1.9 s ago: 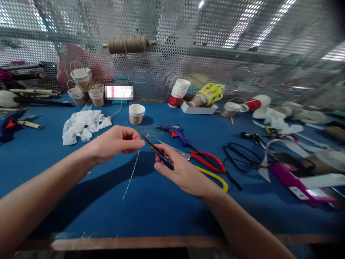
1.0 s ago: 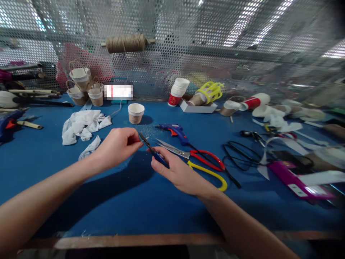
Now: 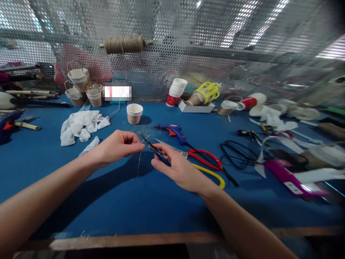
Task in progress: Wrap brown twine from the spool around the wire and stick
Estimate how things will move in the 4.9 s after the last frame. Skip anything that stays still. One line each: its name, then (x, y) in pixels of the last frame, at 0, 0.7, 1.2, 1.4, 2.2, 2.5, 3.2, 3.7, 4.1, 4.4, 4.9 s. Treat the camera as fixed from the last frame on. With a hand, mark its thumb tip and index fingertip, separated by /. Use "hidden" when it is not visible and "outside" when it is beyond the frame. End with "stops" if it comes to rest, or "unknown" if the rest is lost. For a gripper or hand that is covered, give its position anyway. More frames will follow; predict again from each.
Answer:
thin twisted silver wire: (140, 155) (140, 160) (140, 167) (138, 172) (132, 156) (137, 166) (141, 161) (140, 164) (142, 144) (139, 146) (141, 162)
left hand: (146, 147)/(137, 152) (145, 148)/(135, 152) (147, 144)/(140, 150) (147, 146)/(141, 152) (139, 143)/(137, 148) (144, 145)/(137, 151) (144, 150)/(135, 154) (145, 146)/(138, 151) (144, 151)/(137, 153) (142, 149)/(137, 152) (146, 148)/(142, 156)

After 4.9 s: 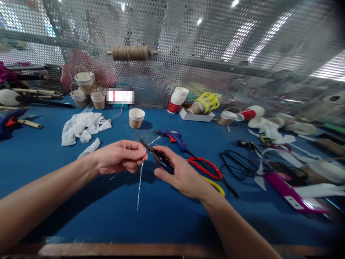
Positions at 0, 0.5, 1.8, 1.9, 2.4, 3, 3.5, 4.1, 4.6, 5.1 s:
thin twisted silver wire: (142, 165) (142, 160) (143, 162) (142, 164) (143, 160) (144, 163) (143, 159) (141, 157) (141, 160) (139, 151)
left hand: (148, 153)/(143, 160) (146, 155)/(140, 160) (147, 152)/(140, 160) (147, 151)/(141, 159) (147, 155)/(138, 162) (147, 154)/(145, 160) (148, 153)/(142, 159) (146, 151)/(139, 159) (145, 153)/(142, 160) (138, 150)/(136, 152)
right hand: (152, 170)/(150, 148) (149, 167)/(149, 152) (150, 170)/(147, 152) (151, 171)/(147, 151) (149, 166)/(149, 153) (153, 171)/(149, 150) (150, 169)/(148, 153) (150, 169)/(147, 152) (149, 169)/(148, 153) (147, 164)/(150, 155)

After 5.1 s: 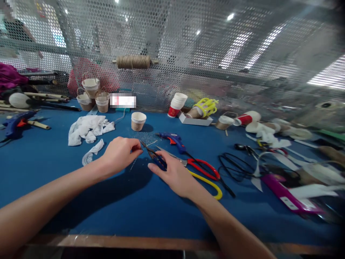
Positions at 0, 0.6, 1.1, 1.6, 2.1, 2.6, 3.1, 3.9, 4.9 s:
left hand: (140, 149)/(139, 152) (148, 150)/(140, 155) (147, 148)/(142, 152) (149, 149)/(144, 151) (141, 151)/(138, 155) (142, 145)/(144, 154) (144, 153)/(138, 159) (141, 147)/(142, 157) (144, 149)/(137, 156)

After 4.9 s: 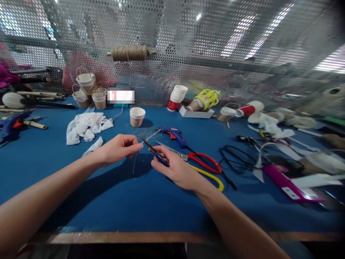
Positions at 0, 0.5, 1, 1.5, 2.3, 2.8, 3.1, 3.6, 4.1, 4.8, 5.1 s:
left hand: (144, 146)/(136, 154) (144, 146)/(137, 153) (145, 147)/(140, 151) (138, 136)/(139, 148) (136, 136)/(133, 153) (142, 153)/(137, 157) (143, 152)/(134, 155) (143, 148)/(137, 155) (139, 146)/(146, 159) (144, 149)/(137, 152) (142, 147)/(137, 151)

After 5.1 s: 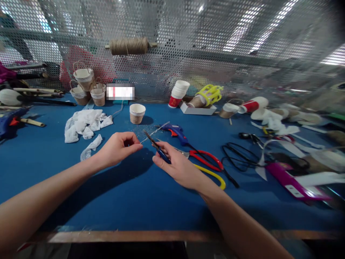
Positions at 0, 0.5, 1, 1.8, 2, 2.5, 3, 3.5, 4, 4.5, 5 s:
thin twisted silver wire: (147, 139) (147, 140) (146, 140) (146, 139) (146, 140) (149, 138) (151, 136) stops
left hand: (143, 145)/(137, 149) (142, 141)/(143, 150) (142, 147)/(134, 151) (142, 148)/(135, 153) (144, 149)/(136, 154) (139, 150)/(144, 159) (140, 147)/(138, 152) (141, 142)/(144, 152) (146, 150)/(138, 158) (141, 143)/(139, 153) (144, 150)/(135, 155)

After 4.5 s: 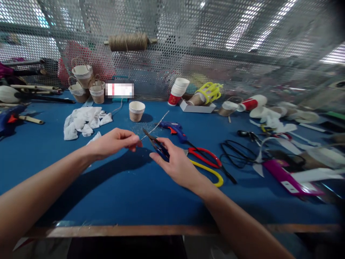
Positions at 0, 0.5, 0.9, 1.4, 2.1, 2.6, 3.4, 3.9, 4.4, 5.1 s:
blue-handled pliers: (157, 146) (158, 147) (156, 146) (157, 148) (154, 145) (156, 147) (151, 147) (156, 173) stops
thin twisted silver wire: (151, 131) (153, 131) (152, 132) (152, 134) (154, 132) (153, 131) (151, 127) (155, 130) (164, 139) (165, 140)
left hand: (141, 140)/(139, 150) (144, 146)/(135, 152) (140, 141)/(134, 146) (142, 148)/(135, 155) (136, 142)/(134, 148) (138, 148)/(135, 154) (134, 140)/(134, 142) (141, 142)/(140, 146) (150, 155)/(147, 163) (153, 156)/(148, 166)
right hand: (150, 153)/(152, 141) (151, 155)/(151, 143) (151, 153)/(152, 144) (151, 159)/(149, 146) (151, 154)/(154, 142) (151, 156)/(152, 142) (149, 159)/(148, 143) (151, 146)/(150, 136) (156, 144)/(156, 146) (156, 145)/(155, 147)

